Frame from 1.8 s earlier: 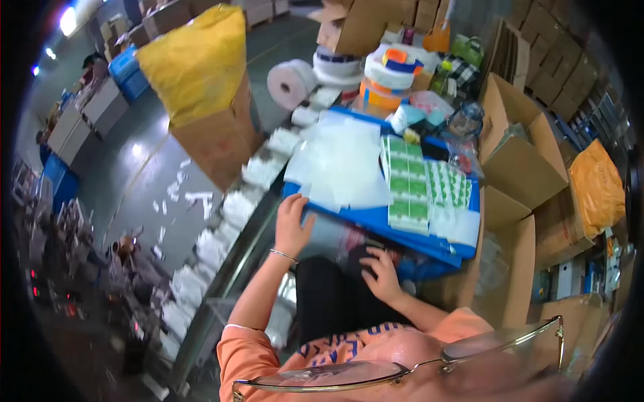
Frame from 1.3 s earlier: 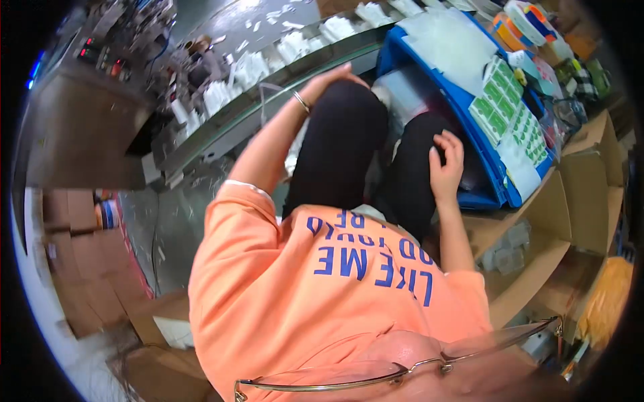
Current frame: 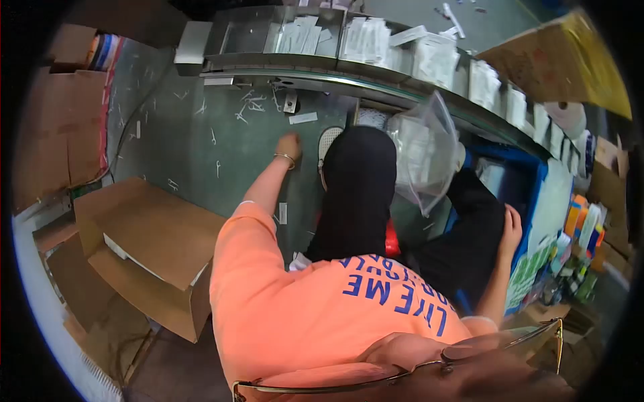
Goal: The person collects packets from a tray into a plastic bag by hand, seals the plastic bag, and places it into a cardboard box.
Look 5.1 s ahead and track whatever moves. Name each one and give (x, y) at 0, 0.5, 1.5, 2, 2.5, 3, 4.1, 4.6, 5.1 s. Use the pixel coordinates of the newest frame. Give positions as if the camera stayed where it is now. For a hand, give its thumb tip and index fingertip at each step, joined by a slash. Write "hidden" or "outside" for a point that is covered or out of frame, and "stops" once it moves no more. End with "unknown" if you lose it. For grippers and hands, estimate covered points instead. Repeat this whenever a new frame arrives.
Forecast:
single flat white packet: (409, 35) (409, 35) (409, 35) (409, 35) (409, 35) (409, 35) (407, 14) hidden hidden
red plastic stool: (390, 239) (390, 239) (390, 239) (390, 239) (389, 226) (421, 216) (432, 212) stops
left hand: (300, 140)/(296, 138) (311, 122)/(308, 120) (271, 175)/(261, 172) (220, 200)/(211, 191) (391, 240)/(396, 235) (403, 248)/(400, 244) (404, 38)/(403, 18) (429, 69)/(430, 57) (428, 55)/(394, 41)
right hand: (509, 212)/(507, 206) (521, 188)/(517, 183) (520, 194)/(516, 189) (518, 203)/(515, 195) (505, 219)/(509, 213) (516, 166)/(517, 161) (446, 79)/(449, 71) (507, 107)/(510, 96) (579, 166)/(580, 167)

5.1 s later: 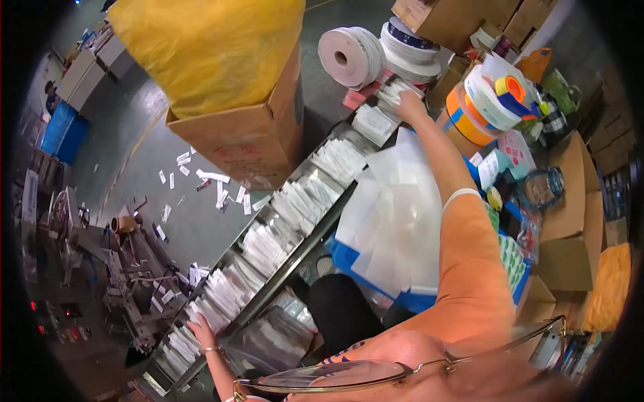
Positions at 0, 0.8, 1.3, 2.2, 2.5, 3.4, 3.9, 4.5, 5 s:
clear plastic zip bag: (264, 347) (264, 347) (264, 347) (264, 347) (278, 352) (271, 343) (261, 347) stops
bundle of white packets: (393, 92) (387, 95) (385, 97) (358, 141) (235, 375) hidden hidden hidden hidden
left hand: (198, 314)/(187, 320) (184, 323)/(171, 325) (180, 327)/(171, 326) (241, 369)/(227, 357) (252, 375)/(242, 366) (254, 380)/(247, 375) (347, 307)/(347, 292) (351, 294)/(344, 278) (356, 299)/(348, 284)
right hand: (396, 105)/(399, 99) (387, 107)/(397, 81) (391, 105)/(390, 86) (357, 141)/(352, 127) (234, 380)/(217, 354) (335, 158)/(326, 141) (404, 82)/(405, 77) (389, 110)/(397, 99) (383, 106)/(389, 99)

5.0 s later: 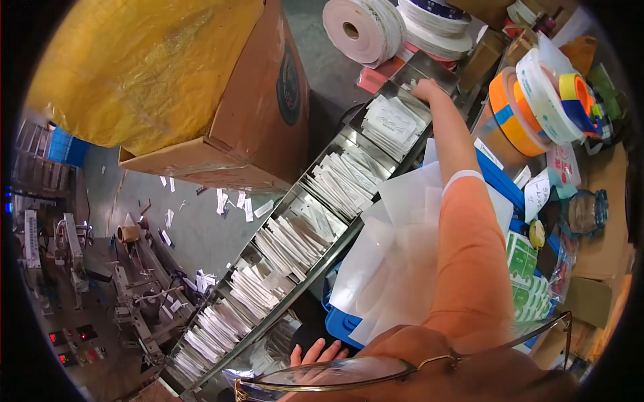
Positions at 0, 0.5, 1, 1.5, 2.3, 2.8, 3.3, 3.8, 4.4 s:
clear plastic zip bag: (266, 357) (266, 357) (266, 357) (266, 357) (266, 357) (266, 357) (266, 357) (276, 349) (296, 333)
bundle of white packets: (393, 125) (393, 125) (393, 125) (393, 125) (389, 124) (378, 120) (410, 104) (239, 396) (257, 375)
left hand: (347, 374)/(342, 351) (289, 363)/(311, 345) (290, 360)/(315, 344) (336, 372)/(336, 350) (337, 368)/(336, 356) (333, 377)/(334, 365) (327, 386)/(328, 378) outside outside/(252, 398)
right hand: (405, 94)/(413, 83) (408, 78)/(421, 84) (399, 65)/(406, 78) (388, 77)/(394, 91) (376, 138)/(389, 95) (379, 141)/(379, 102) (412, 94)/(438, 62) (243, 393)/(231, 370) (274, 381)/(253, 379)

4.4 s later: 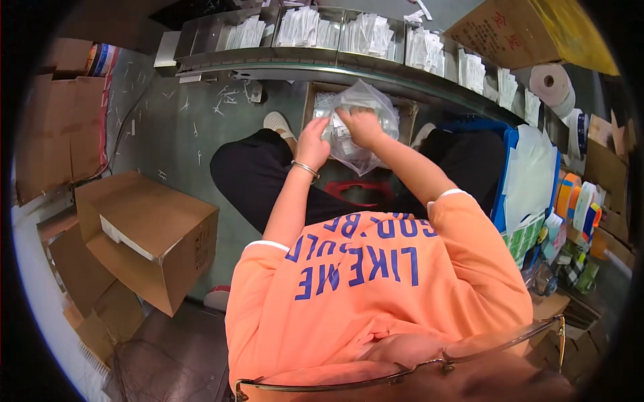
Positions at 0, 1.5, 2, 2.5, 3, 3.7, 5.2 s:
bundle of white packets: (358, 109) (363, 116) (360, 126) (358, 138) hidden hidden hidden
left hand: (320, 138)/(328, 118) (350, 112)/(352, 112) (330, 123)/(325, 113) (333, 111)/(347, 119) (374, 129)/(375, 105) (370, 132)/(378, 124) (368, 144)/(372, 135)
right hand: (353, 131)/(339, 109) (358, 155)/(353, 120) (361, 144)/(362, 109) (384, 114)/(366, 120) (389, 139)/(409, 112) (407, 147)/(408, 129) (408, 135)/(404, 124)

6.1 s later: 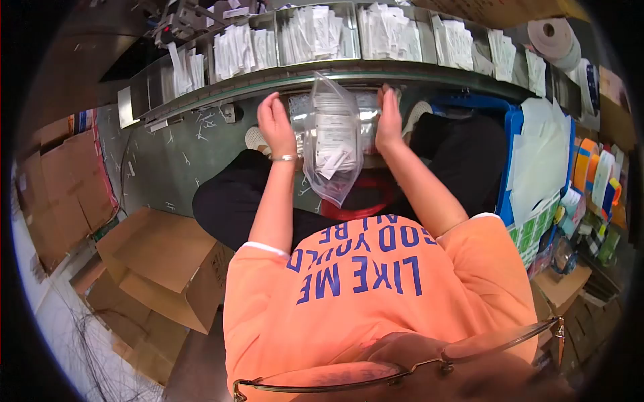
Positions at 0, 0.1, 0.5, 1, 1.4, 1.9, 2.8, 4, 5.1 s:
clear plastic zip bag: (333, 139) (333, 139) (331, 137) (342, 122) (350, 122) (335, 144) (336, 134) (334, 135) (326, 146)
bundle of white packets: (535, 72) (535, 72) (542, 75) (523, 73) (527, 71) (520, 65) (339, 132) hidden hidden
bundle of white packets: (502, 54) (502, 54) (502, 54) (502, 54) (502, 54) (502, 54) (502, 54) (497, 54) (314, 143)
left hand: (283, 101)/(283, 98) (330, 126)/(329, 118) (343, 155)/(343, 155) (354, 148)/(360, 134) (352, 148)/(354, 131) (301, 147)/(299, 125) (276, 118)/(299, 113) (341, 166)/(341, 131) (285, 153)/(284, 127)
right hand: (391, 92)/(383, 84) (405, 80)/(397, 68) (538, 67)/(546, 64) (528, 67)/(536, 67) (529, 73)/(535, 60) (533, 75)/(526, 53) (394, 96)/(376, 91) (485, 46)/(504, 41) (328, 162)/(293, 124)

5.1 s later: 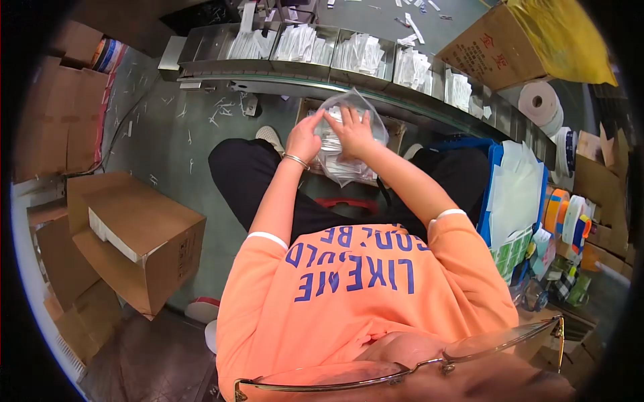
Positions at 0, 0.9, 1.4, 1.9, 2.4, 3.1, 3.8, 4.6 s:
bundle of white packets: (458, 89) (458, 89) (458, 89) (453, 92) (457, 90) (460, 91) (463, 88) (339, 127)
left hand: (315, 132)/(323, 110) (345, 167)/(366, 124) (359, 170)/(372, 124) (356, 166)/(362, 120) (355, 158)/(351, 115) (354, 155)/(351, 114) (344, 134)/(339, 115) (311, 130)/(318, 115)
right hand: (344, 155)/(328, 113) (445, 85)/(456, 79) (479, 108)/(479, 105) (454, 81)/(467, 90) (467, 100)/(473, 91) (471, 80)/(485, 82) (454, 86)/(465, 79) (348, 155)/(332, 120)

